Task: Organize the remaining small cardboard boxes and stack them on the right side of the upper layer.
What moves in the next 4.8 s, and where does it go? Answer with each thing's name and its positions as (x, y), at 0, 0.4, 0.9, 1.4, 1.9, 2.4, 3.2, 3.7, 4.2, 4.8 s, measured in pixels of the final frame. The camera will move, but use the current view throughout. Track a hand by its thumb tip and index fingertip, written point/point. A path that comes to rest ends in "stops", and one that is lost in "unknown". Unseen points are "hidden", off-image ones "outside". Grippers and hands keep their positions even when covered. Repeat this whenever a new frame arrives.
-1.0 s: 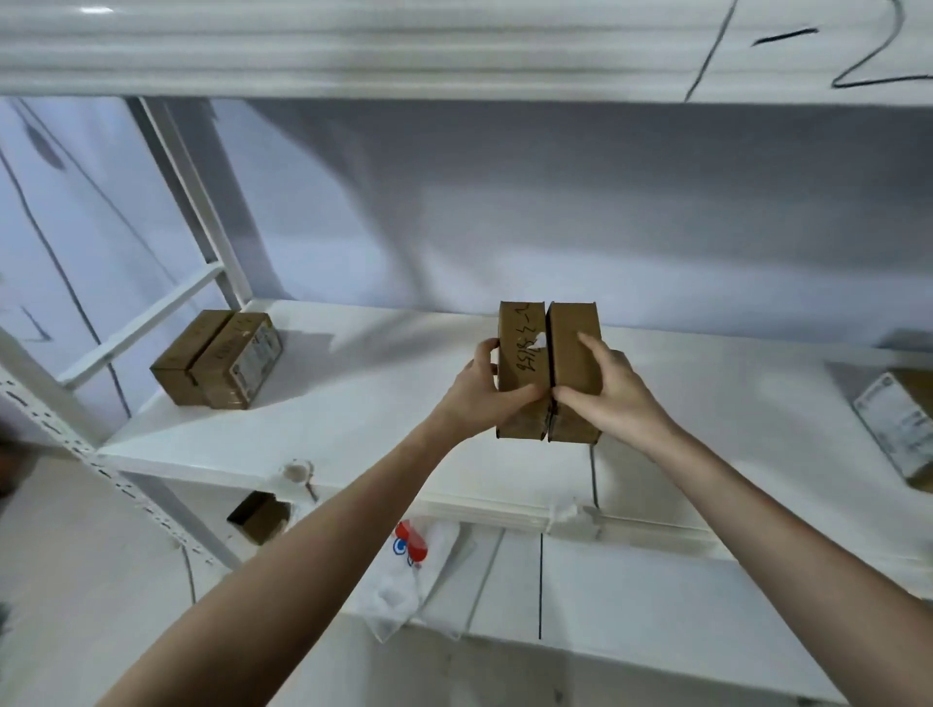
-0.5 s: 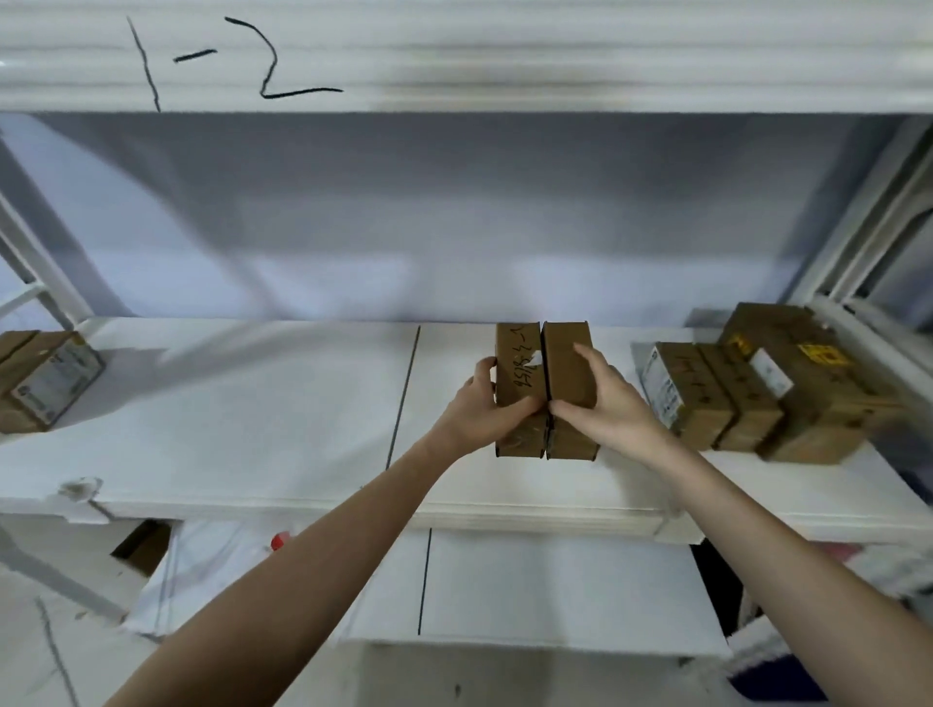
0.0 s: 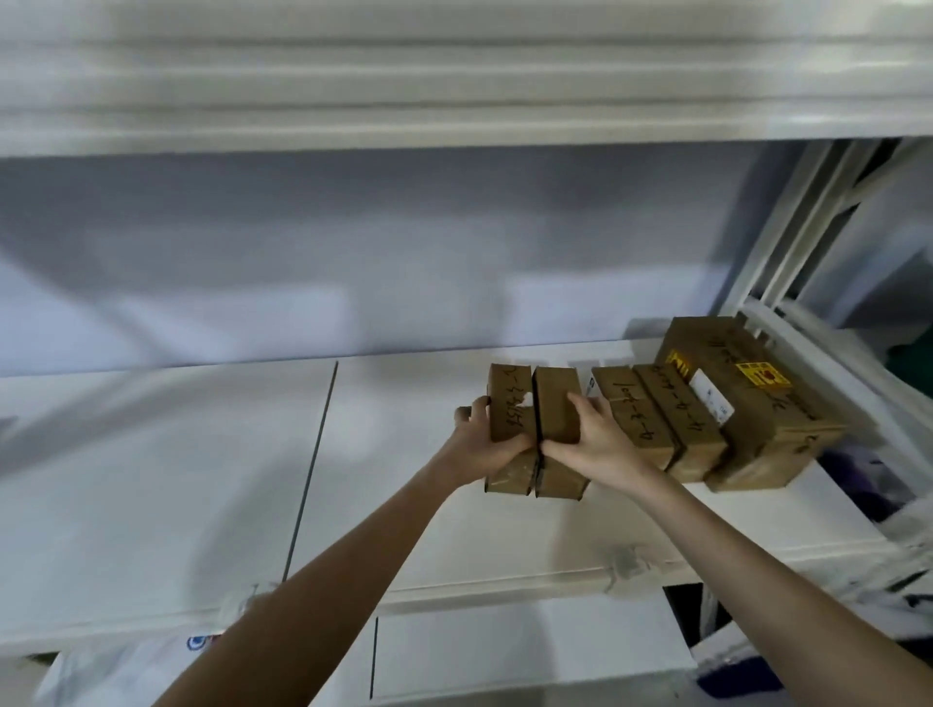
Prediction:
pair of small cardboard boxes with handwriting and a torn white patch: (535, 430) (546, 425) (559, 428) stops
pair of small cardboard boxes with white shipping labels: outside outside outside outside outside outside outside outside (48, 409) (355, 423)
left hand: (529, 434)/(495, 398) (543, 421)/(506, 396) (553, 418)/(493, 379) (366, 411)/(306, 351) outside outside outside outside outside (255, 421)/(297, 433)
right hand: (537, 439)/(564, 385) (555, 435)/(571, 391) (560, 414)/(558, 362) (405, 377)/(413, 307) outside outside outside outside outside/(3, 389) (287, 443)/(351, 414)

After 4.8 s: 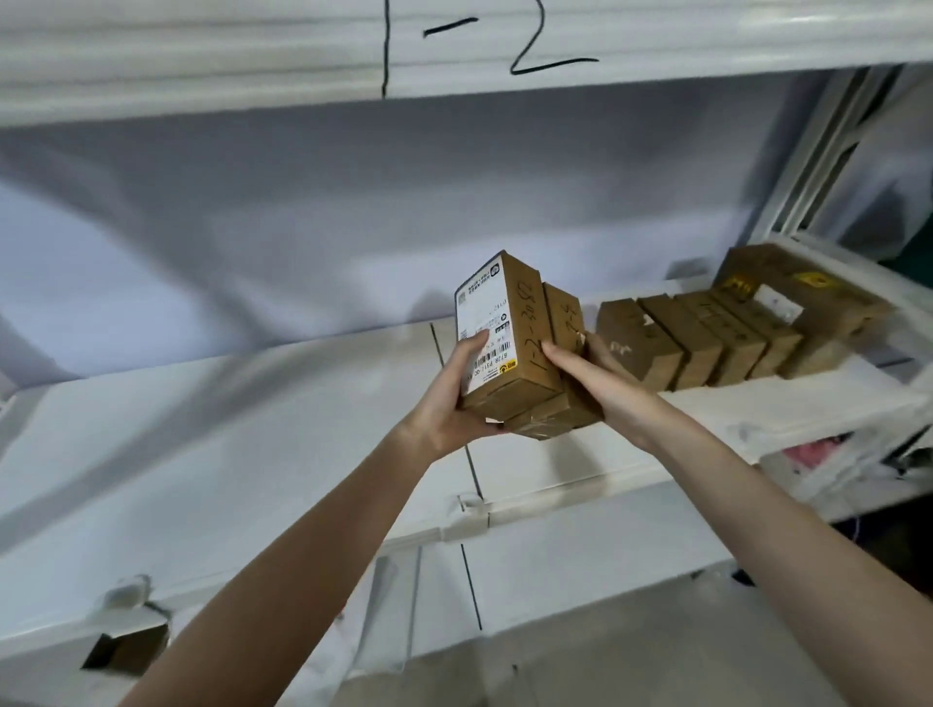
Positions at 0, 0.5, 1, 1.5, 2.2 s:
pair of small cardboard boxes with white shipping labels: (528, 347) (608, 290) (657, 260) (728, 275) (734, 284)
left hand: (497, 336)/(525, 344) (580, 278)/(604, 283) (645, 228)/(654, 244) (760, 234)/(741, 252) (788, 237)/(752, 250)
right hand: (542, 342)/(552, 329) (640, 253)/(644, 258) (693, 209)/(664, 236) (776, 219)/(736, 245) (786, 234)/(757, 252)

